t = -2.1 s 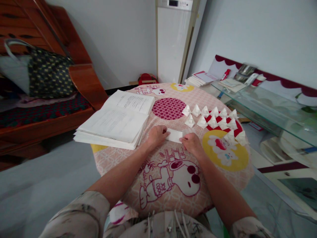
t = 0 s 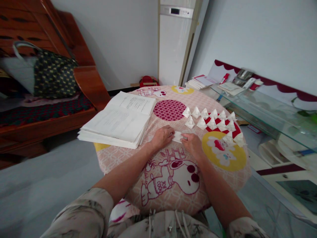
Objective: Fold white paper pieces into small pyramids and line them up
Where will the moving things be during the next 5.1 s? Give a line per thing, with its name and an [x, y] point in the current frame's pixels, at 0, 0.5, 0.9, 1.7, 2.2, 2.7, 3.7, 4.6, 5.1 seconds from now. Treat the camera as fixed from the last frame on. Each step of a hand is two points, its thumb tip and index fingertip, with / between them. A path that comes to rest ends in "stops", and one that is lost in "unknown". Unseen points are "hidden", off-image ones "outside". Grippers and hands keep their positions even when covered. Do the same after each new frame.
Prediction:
small white folded paper piece: [177, 137] [177, 136] [177, 137] [176, 137] [176, 134] [175, 143] [175, 143] [176, 137] [174, 138]
left hand: [172, 136]/[174, 135] [172, 139]/[175, 135] [171, 139]/[174, 135] [169, 141]/[175, 136] [173, 137]/[174, 138] [173, 137]/[173, 139] [170, 137]/[170, 138] [170, 131]/[171, 126] [171, 131]/[172, 127]
right hand: [182, 139]/[181, 135] [178, 140]/[181, 134] [179, 142]/[181, 133] [180, 139]/[180, 133] [178, 139]/[175, 141] [177, 137]/[177, 139] [179, 136]/[180, 140] [183, 133]/[183, 137] [180, 134]/[183, 140]

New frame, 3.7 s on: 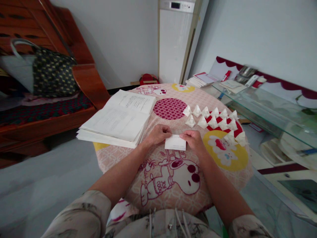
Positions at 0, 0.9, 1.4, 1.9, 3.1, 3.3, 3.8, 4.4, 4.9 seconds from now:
small white folded paper piece: [175, 143] [176, 136] [174, 137] [171, 139] [167, 142] [167, 141] [173, 135] [180, 135] [179, 138]
left hand: [170, 136]/[170, 138] [171, 130]/[171, 125] [171, 130]/[172, 126] [168, 130]/[169, 127] [167, 132]/[169, 129] [167, 131]/[169, 129] [162, 130]/[170, 125] [169, 149]/[179, 143] [169, 144]/[175, 146]
right hand: [180, 135]/[181, 140] [183, 132]/[183, 136] [181, 134]/[183, 139] [179, 141]/[181, 146] [171, 151]/[169, 148] [171, 149]/[169, 147] [182, 141]/[181, 143] [185, 139]/[189, 129] [185, 145]/[182, 144]

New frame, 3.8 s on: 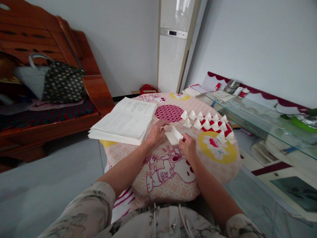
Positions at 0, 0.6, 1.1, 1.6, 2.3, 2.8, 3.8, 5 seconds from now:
left hand: [163, 130]/[170, 126] [169, 147]/[178, 142] [169, 142]/[174, 145] unknown
right hand: [181, 140]/[179, 142] [183, 138]/[186, 130] [183, 144]/[181, 143] [176, 140]/[175, 143] [178, 147]/[175, 151] [179, 148]/[176, 152] [178, 147]/[174, 151] [178, 148]/[174, 151]

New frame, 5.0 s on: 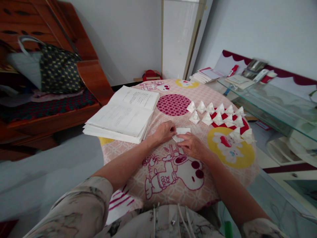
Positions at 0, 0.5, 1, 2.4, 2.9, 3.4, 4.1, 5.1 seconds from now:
left hand: [174, 132]/[174, 133] [176, 136]/[179, 127] [166, 133]/[174, 125] [172, 134]/[177, 136] [172, 141]/[179, 143] [171, 143]/[180, 144] [173, 146]/[179, 146] [174, 149]/[181, 146]

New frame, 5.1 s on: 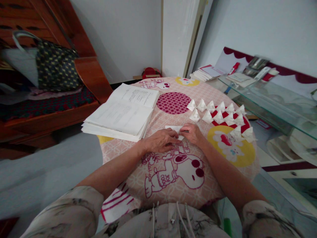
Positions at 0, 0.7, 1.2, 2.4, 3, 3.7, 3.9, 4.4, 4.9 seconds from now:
right hand: [179, 133]/[179, 136] [182, 131]/[182, 134] [181, 131]/[182, 135] [183, 137]/[182, 137] [190, 132]/[187, 133] [182, 139]/[181, 136] [183, 139]/[181, 136] [189, 127]/[184, 129] [183, 129]/[178, 128]

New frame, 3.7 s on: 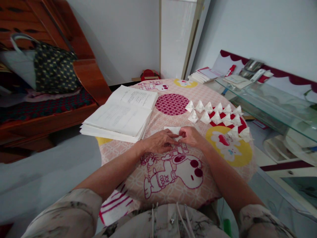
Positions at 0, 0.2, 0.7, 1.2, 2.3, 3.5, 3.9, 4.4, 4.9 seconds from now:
left hand: [173, 148]/[180, 147] [172, 148]/[180, 147] [173, 149]/[179, 146] [176, 151]/[181, 143] [175, 150]/[181, 142] [175, 151]/[183, 142] [176, 151]/[182, 143] [176, 150]/[178, 147] [174, 143]/[179, 138]
right hand: [181, 140]/[180, 137] [182, 139]/[179, 137] [187, 128]/[183, 129] [181, 130]/[177, 128] [192, 127]/[186, 124] [179, 130]/[176, 132] [180, 132]/[178, 137] [179, 135]/[178, 140] [181, 138]/[180, 142]

